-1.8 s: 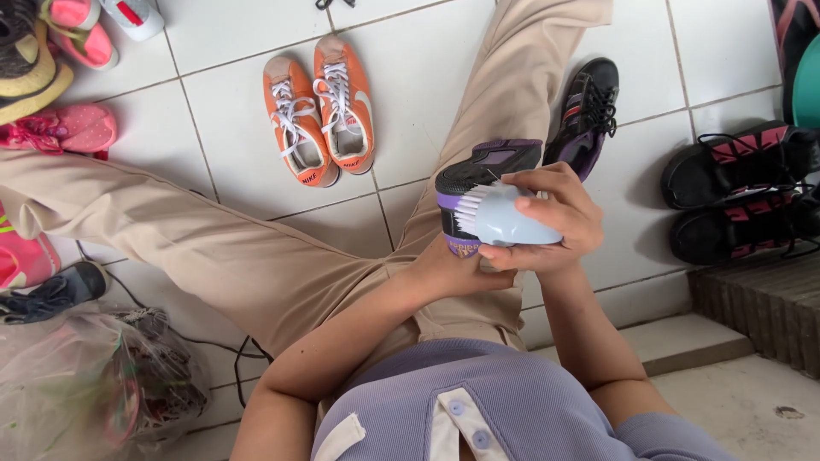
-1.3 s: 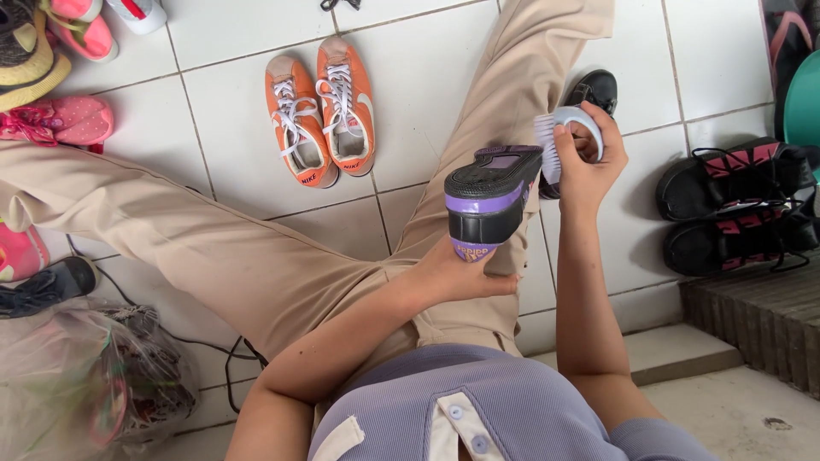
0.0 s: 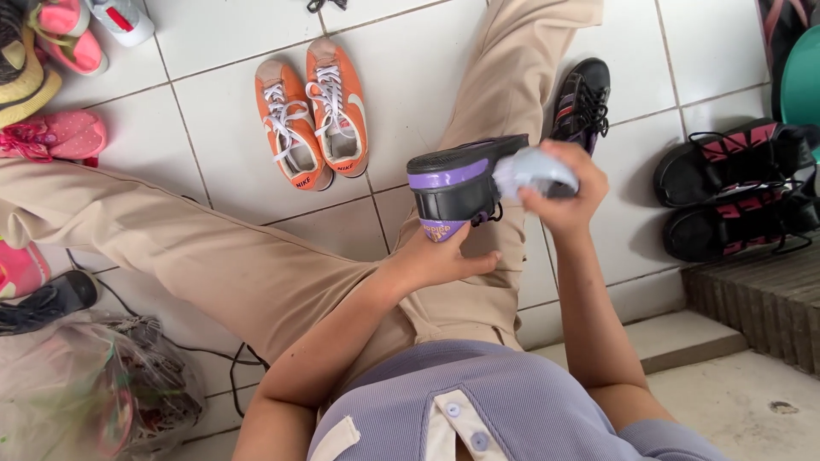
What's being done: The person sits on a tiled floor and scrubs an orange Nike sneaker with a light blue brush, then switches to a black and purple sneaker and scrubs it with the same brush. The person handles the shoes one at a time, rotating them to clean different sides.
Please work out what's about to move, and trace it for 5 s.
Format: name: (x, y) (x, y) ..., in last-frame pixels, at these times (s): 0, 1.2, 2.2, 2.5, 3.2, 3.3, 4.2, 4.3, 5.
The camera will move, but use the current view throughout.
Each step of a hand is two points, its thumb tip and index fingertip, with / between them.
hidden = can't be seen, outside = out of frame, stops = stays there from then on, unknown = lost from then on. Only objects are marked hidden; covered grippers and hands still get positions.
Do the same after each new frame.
light blue scrub brush: (536, 175) (503, 176) (557, 146) (517, 176) (537, 164) stops
black and purple sneaker: (461, 182) (442, 199) (466, 174) (455, 182) (457, 180) (460, 178) stops
left hand: (494, 265)/(476, 235) (499, 268)/(482, 230) (450, 192)/(445, 197) (462, 228)/(460, 218) (442, 240)/(434, 193) (434, 229)/(438, 188) (415, 217)/(438, 206) (416, 220)/(436, 207) (430, 227)/(438, 207)
right hand: (513, 186)/(547, 152) (474, 188)/(516, 147) (534, 142)/(587, 122) (495, 183)/(530, 146) (525, 162)/(554, 132) (527, 161)/(556, 133) (533, 162)/(563, 134) (532, 163)/(563, 134) (526, 165)/(559, 133)

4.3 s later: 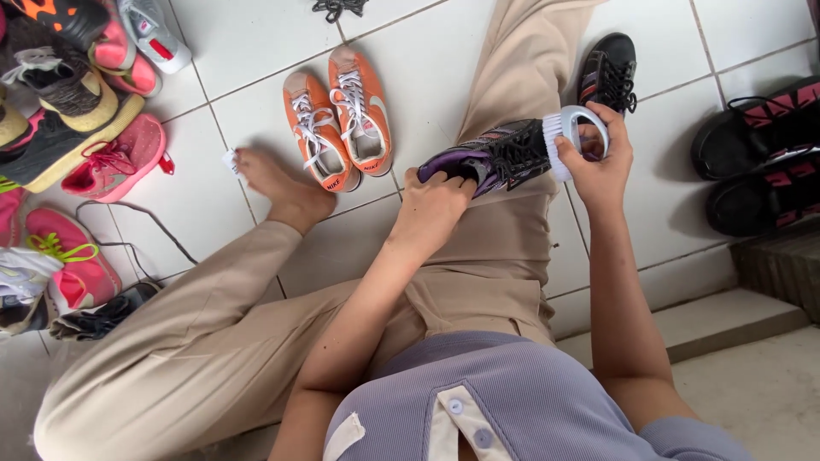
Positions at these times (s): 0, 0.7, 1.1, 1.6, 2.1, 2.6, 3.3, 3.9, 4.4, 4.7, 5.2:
light blue scrub brush: (573, 140) (569, 139) (566, 138) (560, 160) (562, 152) (568, 133) (554, 142) stops
black and purple sneaker: (489, 156) (493, 161) (493, 164) (495, 170) (495, 172) (497, 168) (488, 181) stops
orange Nike sneaker: (319, 132) (319, 132) (319, 132) (319, 132) (319, 132) (319, 132) (338, 109) (321, 62) (308, 104) (327, 117) (329, 125)
orange Nike sneaker: (360, 110) (360, 110) (360, 110) (360, 110) (360, 110) (360, 110) (390, 92) (396, 56) (364, 98) (374, 107) (369, 106)
left hand: (446, 206)/(465, 191) (460, 211)/(467, 190) (482, 203)/(452, 212) (473, 207)/(459, 223) (471, 207)/(458, 224) (465, 197)/(453, 219) (412, 119)/(367, 98) (370, 71)/(343, 36) (344, 122)/(320, 94) (365, 137)/(348, 114) (457, 148)/(423, 114)
right hand: (560, 139)/(591, 106) (553, 142)/(586, 106) (553, 138)/(577, 105) (549, 161)/(570, 125) (546, 159)/(568, 116) (551, 138)/(580, 100) (537, 152)/(564, 112) (541, 153)/(567, 112) (543, 153)/(570, 113) (540, 149)/(570, 109) (542, 145)/(572, 105)

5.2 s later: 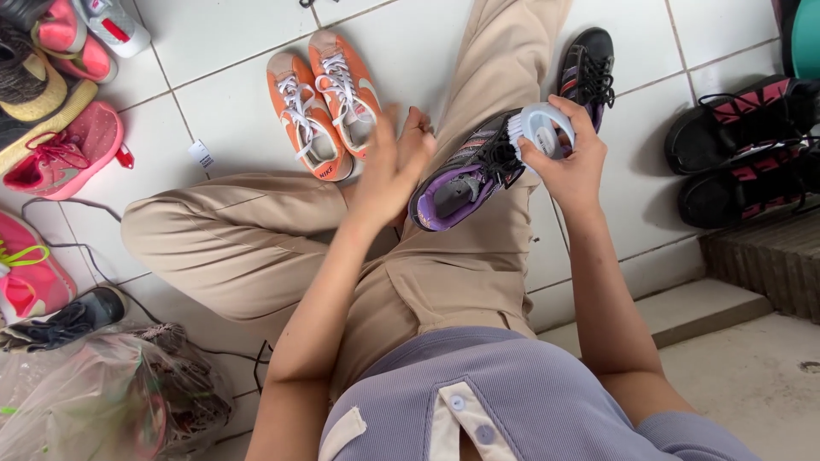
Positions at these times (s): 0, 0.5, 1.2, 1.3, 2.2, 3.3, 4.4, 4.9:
light blue scrub brush: (541, 133) (546, 131) (535, 123) (542, 110) (462, 202) (480, 213) (544, 157) (540, 150)
black and purple sneaker: (469, 173) (482, 170) (462, 165) (464, 158) (456, 156) (478, 175) (470, 194) (470, 194)
left hand: (437, 140)/(401, 103) (464, 233)/(447, 162) (445, 197)/(416, 140) (447, 190)/(409, 132) (416, 191)/(403, 172) (431, 192)/(424, 202) (420, 176)/(418, 212) (414, 178)/(417, 213)
right hand: (523, 138)/(553, 96) (531, 133)/(562, 91) (519, 132)/(539, 89) (528, 117)/(551, 71) (444, 223)/(467, 175) (460, 235)/(471, 185) (517, 155)/(538, 138) (517, 145)/(536, 129)

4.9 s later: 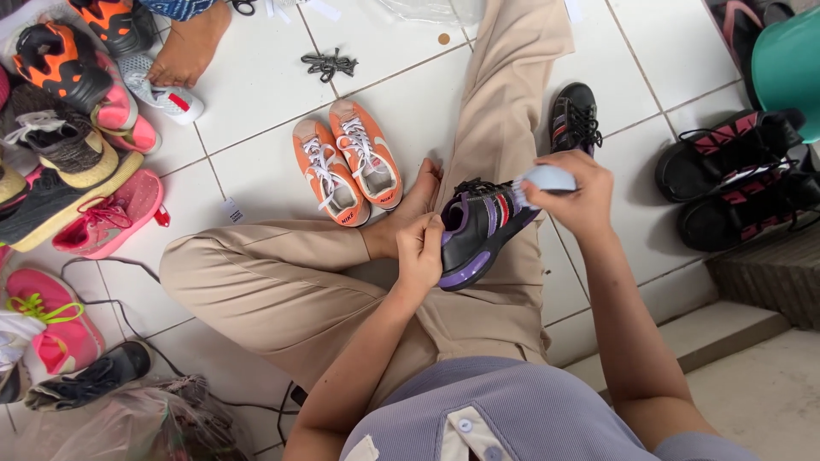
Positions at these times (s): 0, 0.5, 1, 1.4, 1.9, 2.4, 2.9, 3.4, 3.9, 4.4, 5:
light blue scrub brush: (543, 183) (460, 276) (515, 193) (483, 255) (502, 198) (511, 216) (465, 229) (516, 201) (468, 248) (525, 178) (451, 269)
black and purple sneaker: (484, 227) (491, 208) (469, 230) (483, 213) (463, 232) (466, 229) (482, 209) (465, 227) (489, 208) (474, 226) (490, 210)
left hand: (434, 215)/(439, 245) (422, 212)/(434, 239) stops
right hand: (523, 180)/(537, 166) (434, 291)/(438, 264) (488, 197)/(504, 176) (460, 271)/(459, 241) (474, 207)/(488, 182) (485, 233)/(494, 201) (436, 242)/(447, 213) (494, 218)/(504, 184) (444, 263)/(449, 230) (503, 192)/(516, 162) (431, 280)/(430, 250)

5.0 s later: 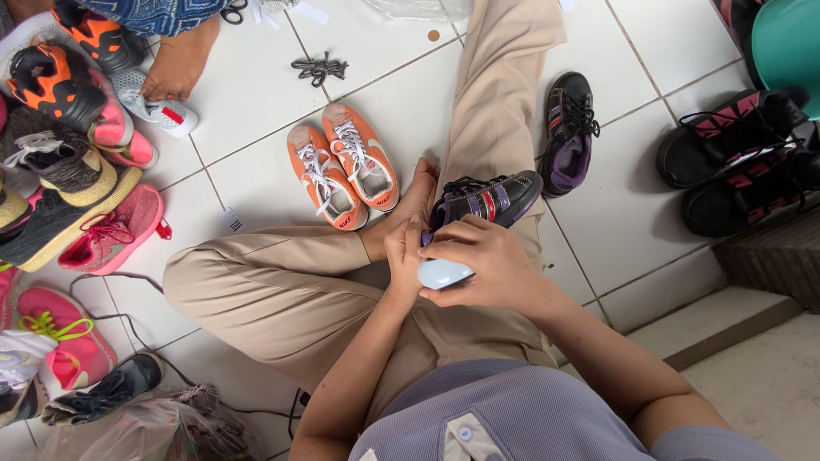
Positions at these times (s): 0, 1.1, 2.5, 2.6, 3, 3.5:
light blue scrub brush: (443, 273) (475, 249) (521, 170) (501, 192) (434, 300) (532, 166)
black and purple sneaker: (484, 209) (475, 211) (472, 227) (463, 231) (486, 210) (479, 228)
right hand: (424, 284)/(421, 254) (454, 269)/(457, 236) (498, 183)/(515, 144) (480, 208)/(488, 164) (423, 316)/(407, 296) (507, 176)/(529, 140)

